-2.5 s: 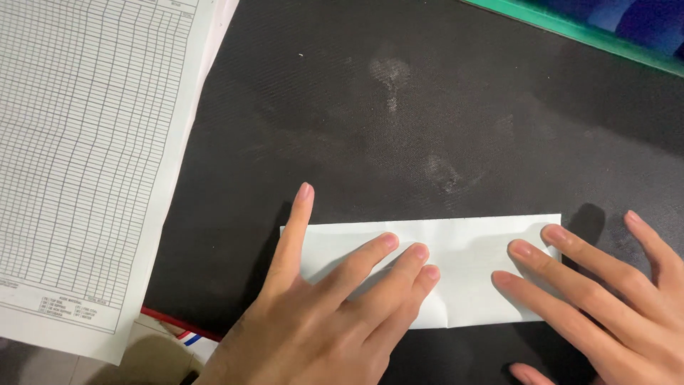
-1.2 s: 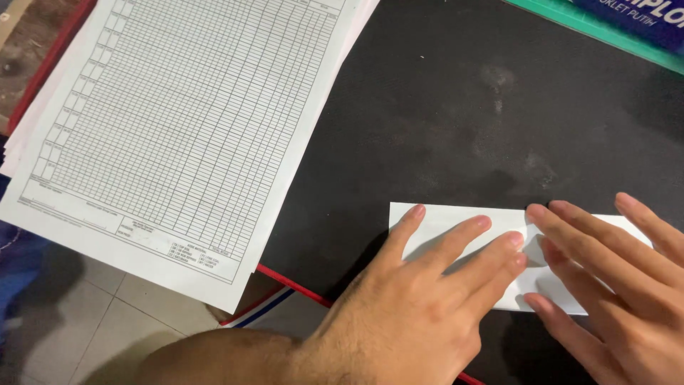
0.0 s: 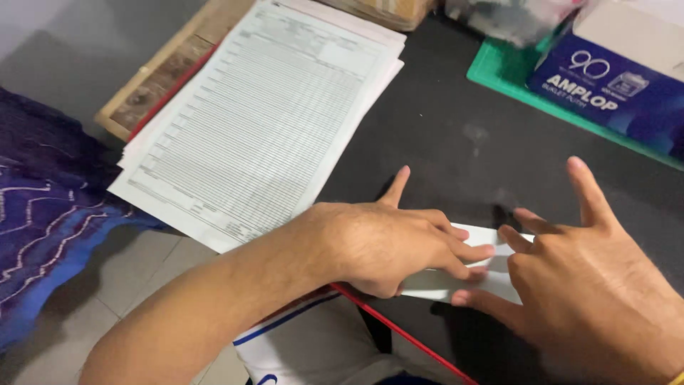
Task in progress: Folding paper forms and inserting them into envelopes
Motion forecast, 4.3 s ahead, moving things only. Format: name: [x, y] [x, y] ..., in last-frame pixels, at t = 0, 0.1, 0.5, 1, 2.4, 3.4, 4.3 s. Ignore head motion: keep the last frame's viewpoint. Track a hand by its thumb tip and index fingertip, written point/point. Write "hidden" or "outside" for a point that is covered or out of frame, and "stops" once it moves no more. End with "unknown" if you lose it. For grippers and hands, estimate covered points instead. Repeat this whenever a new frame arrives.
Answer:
folded pale green paper form: [470, 265] [469, 261] [436, 259] [469, 268] [491, 286] [493, 268] [493, 268]
left hand: [379, 261]/[470, 282] [378, 265]/[451, 288] [380, 274]/[436, 280] [376, 276]/[468, 284] [477, 282]/[500, 268] outside outside
right hand: [459, 300]/[499, 268] [456, 296]/[499, 278] [445, 280]/[514, 271] [505, 304]/[545, 264] [568, 317]/[551, 284] [572, 269]/[548, 260] outside/[666, 207]

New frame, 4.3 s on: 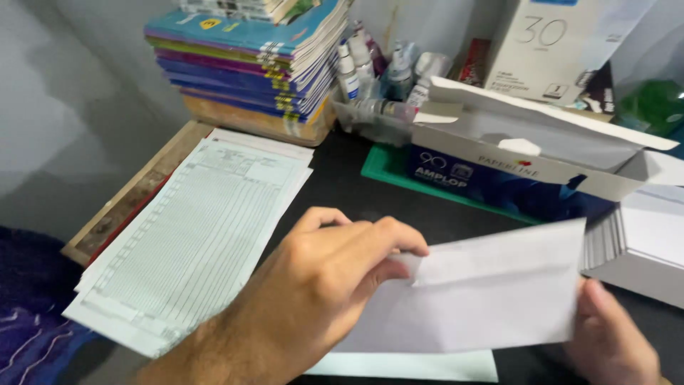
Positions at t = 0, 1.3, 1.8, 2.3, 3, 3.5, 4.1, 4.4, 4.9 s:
folded pale green paper form: [411, 365] [411, 365] [411, 365] [411, 365] [411, 365] [422, 328] [438, 315] [508, 243] [430, 384]
white envelope: [454, 294] outside outside outside outside outside outside outside outside
left hand: [404, 260]/[419, 259] outside outside outside outside outside outside outside outside
right hand: [579, 289]/[516, 256] [437, 377]/[418, 355] outside/[403, 380] outside [444, 370]/[442, 361] [424, 351]/[428, 302] [438, 314]/[456, 318] [532, 261]/[527, 243] [412, 369]/outside

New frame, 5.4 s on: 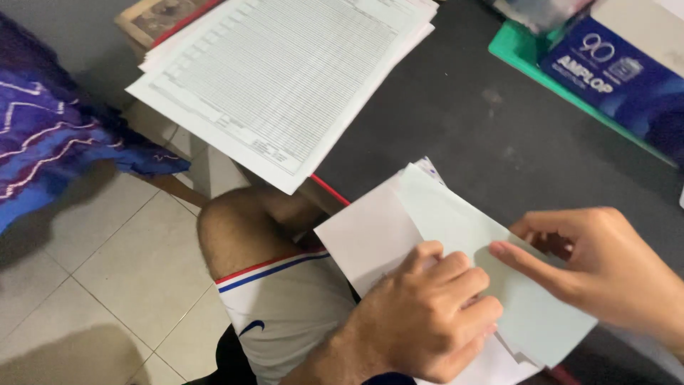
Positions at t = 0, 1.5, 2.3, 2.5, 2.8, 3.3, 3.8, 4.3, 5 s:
folded pale green paper form: [494, 267] [493, 257] [554, 246] [541, 227] [612, 210] [616, 235] [620, 260] [624, 285] hidden
white envelope: [411, 267] [471, 287] [525, 235] [510, 226] [546, 214] [550, 221] [557, 230] [544, 256] [670, 310]
left hand: [485, 316]/[469, 317] [504, 318]/[512, 324] outside/[620, 314] [545, 275]/[514, 208] [512, 149]/[525, 156] [491, 163]/[506, 168] [519, 181]/[536, 197] [496, 161]/[500, 168] [613, 276]/[631, 261]
right hand: [494, 247]/[535, 263] [517, 286]/[492, 290] [583, 281]/[564, 263] [599, 258]/[570, 240] [658, 234]/[648, 176] outside outside outside outside

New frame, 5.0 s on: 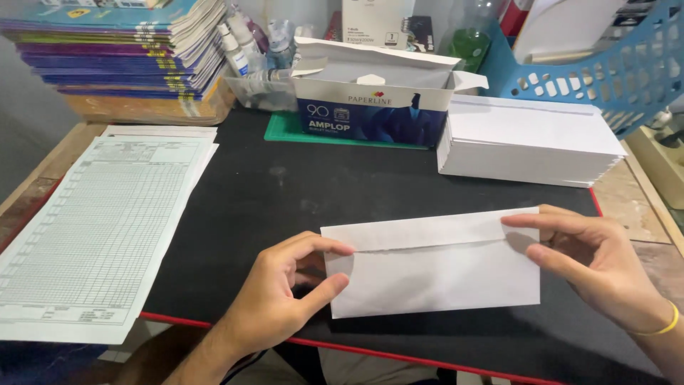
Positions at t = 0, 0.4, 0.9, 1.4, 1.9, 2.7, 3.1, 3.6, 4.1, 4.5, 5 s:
white envelope: [433, 263] [556, 191] [571, 139] [542, 128] [541, 123] [445, 141] hidden hidden hidden hidden hidden
pale green time sheet form: [102, 227] [102, 227] [102, 227] [102, 227] [102, 227] [102, 227] [102, 227] [226, 214] [327, 265] [349, 252] [360, 267]
left hand: [343, 273]/[354, 255] [481, 252]/[471, 156] [494, 163]/[496, 120] [489, 151]/[495, 119] [489, 144]/[493, 121] [299, 270]/[283, 208] [99, 364]/[85, 321] outside [135, 330]/[94, 296] [361, 370]/[300, 304] [276, 365]/[257, 343]
right hand: [526, 244]/[506, 225] [648, 173]/[646, 134] [647, 115]/[644, 94] [598, 126]/[622, 69] [586, 147]/[591, 126] [446, 203]/[436, 179] [337, 279]/[318, 251] [325, 269]/[312, 229] [368, 230]/[366, 213] [381, 219]/[379, 201] [396, 222]/[375, 192]

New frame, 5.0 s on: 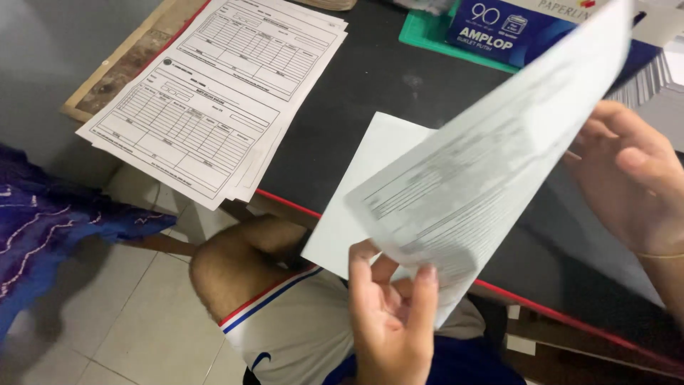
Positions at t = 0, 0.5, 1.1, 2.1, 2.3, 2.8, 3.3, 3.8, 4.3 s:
pale green time sheet form: [470, 203] [440, 226] [478, 287] [429, 307] [402, 301] [391, 291] [392, 289] [394, 297] [399, 305]
left hand: [431, 270]/[406, 244] [311, 250]/[285, 224] [393, 337]/[375, 258] [344, 314]/[374, 270] [346, 287]/[347, 254] [337, 274]/[342, 246] [332, 277]/[347, 253] [337, 287]/[352, 261] [331, 291]/[346, 266]
right hand: [617, 151]/[572, 113] [527, 166]/[527, 171] [485, 200]/[496, 218] [409, 289]/[408, 273] [379, 267]/[389, 277] [375, 259]/[380, 265] [377, 262]/[380, 264] [380, 262]/[379, 262] [376, 272]/[379, 271]

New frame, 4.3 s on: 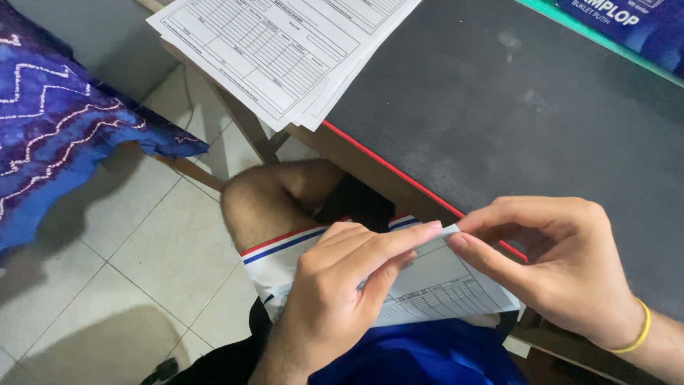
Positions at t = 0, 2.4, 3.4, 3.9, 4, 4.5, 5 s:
pale green time sheet form: [427, 283] [514, 222] [525, 117] [517, 126] [513, 139] [511, 116] [522, 123]
left hand: [408, 250]/[433, 228] [404, 195]/[413, 171] [438, 82]/[461, 67] [429, 76]/[456, 54] [424, 79]/[450, 52] [436, 85]/[451, 58] [494, 95]/[464, 85]
right hand: [451, 242]/[452, 242] [627, 124]/[610, 152] [590, 72]/[566, 72] [595, 91]/[562, 86] [575, 124]/[566, 100] [578, 134]/[567, 90] [511, 117]/[619, 111]

